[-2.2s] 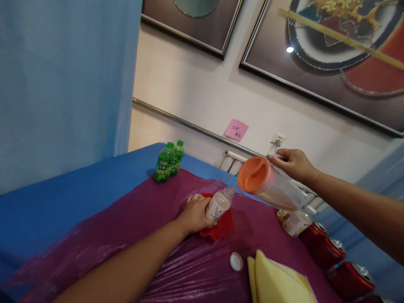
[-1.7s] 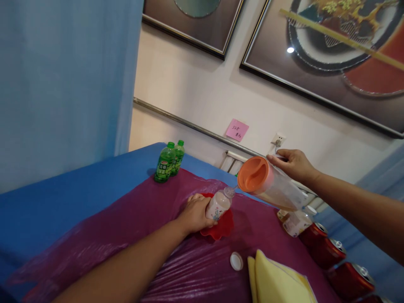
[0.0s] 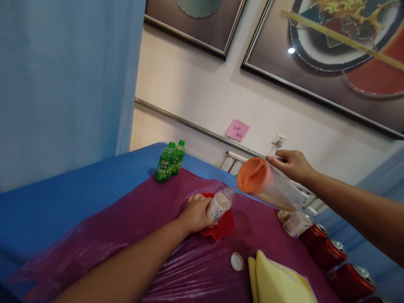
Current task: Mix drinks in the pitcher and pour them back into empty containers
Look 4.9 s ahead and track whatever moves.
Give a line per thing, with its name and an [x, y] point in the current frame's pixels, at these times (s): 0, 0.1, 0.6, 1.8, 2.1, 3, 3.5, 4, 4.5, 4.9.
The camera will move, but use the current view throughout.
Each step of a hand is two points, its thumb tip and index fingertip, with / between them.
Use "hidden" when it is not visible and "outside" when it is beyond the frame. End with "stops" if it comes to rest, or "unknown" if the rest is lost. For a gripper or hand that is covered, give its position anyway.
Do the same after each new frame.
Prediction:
clear pitcher with orange lid: [270, 185] [270, 185] [269, 185] [268, 185] [268, 185] [267, 186] [267, 186] [266, 185] [261, 190] [262, 200]
right hand: [266, 158]/[282, 167] [266, 158]/[282, 167] [265, 159]/[283, 167] [264, 159]/[281, 166] [264, 159]/[281, 166] [262, 160]/[281, 167] [261, 160]/[280, 167] [261, 160]/[280, 167] [266, 162]/[280, 173] [283, 179]/[286, 192]

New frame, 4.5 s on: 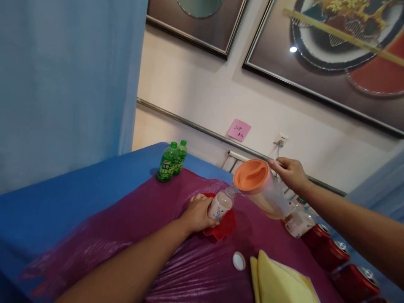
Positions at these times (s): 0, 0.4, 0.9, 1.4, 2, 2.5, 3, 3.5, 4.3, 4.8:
clear pitcher with orange lid: [263, 189] [264, 199] [265, 201] [272, 197] stops
clear bottle with white illustrated label: [221, 205] [223, 203] [224, 200] [224, 199] [226, 200] [227, 201] stops
white bottle cap: [239, 261] [239, 261] [239, 261] [238, 258] [242, 182] [237, 190] [241, 189] stops
left hand: [219, 225]/[217, 208] [219, 223]/[217, 206] [219, 219]/[216, 202] [219, 218]/[216, 202] [218, 219]/[218, 201] [216, 218]/[220, 202] [218, 218]/[221, 203] stops
right hand: [268, 161]/[282, 173] [285, 179]/[288, 192] [292, 197]/[291, 203] [242, 266]/[235, 248] [245, 183]/[248, 182] [239, 194]/[240, 185] [242, 195]/[240, 182] [241, 194]/[240, 183] stops

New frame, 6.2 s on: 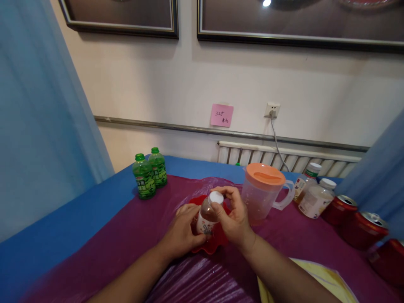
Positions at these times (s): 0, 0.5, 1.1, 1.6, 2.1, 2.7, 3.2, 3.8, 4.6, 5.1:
clear bottle with white illustrated label: [208, 216] [203, 210] [332, 220] [333, 212] [334, 219] stops
white bottle cap: [216, 198] [205, 188] [357, 198] [350, 195] [348, 200] stops
green plastic bottle: [144, 177] [144, 177] [144, 177] [144, 177] [144, 177] [144, 177] [141, 179] [142, 173] [200, 196] [204, 202]
left hand: [206, 236]/[208, 215] [207, 228]/[204, 205] [202, 211]/[201, 197] [201, 210]/[200, 199] [196, 205]/[194, 195] [145, 187]/[145, 186] [145, 184]/[133, 182] [151, 180]/[141, 177] [203, 203]/[194, 192] [207, 209]/[199, 194]
right hand: [213, 205]/[218, 190] [200, 217]/[208, 192] [327, 214]/[342, 208] [326, 203]/[346, 205] [276, 251]/[271, 233] outside outside outside [249, 254]/[242, 237] [287, 181]/[285, 194]

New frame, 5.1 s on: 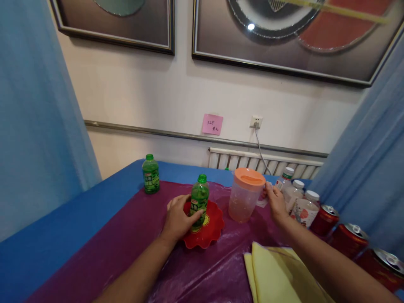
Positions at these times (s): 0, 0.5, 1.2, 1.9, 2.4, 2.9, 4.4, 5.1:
clear pitcher with orange lid: [246, 195] [250, 185] [248, 174] [244, 173] [243, 171] stops
left hand: [201, 210]/[193, 197] [202, 213]/[195, 198] [204, 219]/[199, 201] [203, 219]/[198, 200] [203, 219]/[198, 201] stops
right hand: [267, 183]/[267, 194] [268, 160]/[272, 174] [249, 142]/[266, 152] [241, 144]/[259, 150] [235, 143]/[254, 149] [233, 145]/[250, 149] [229, 146]/[246, 149] [229, 145]/[246, 148]

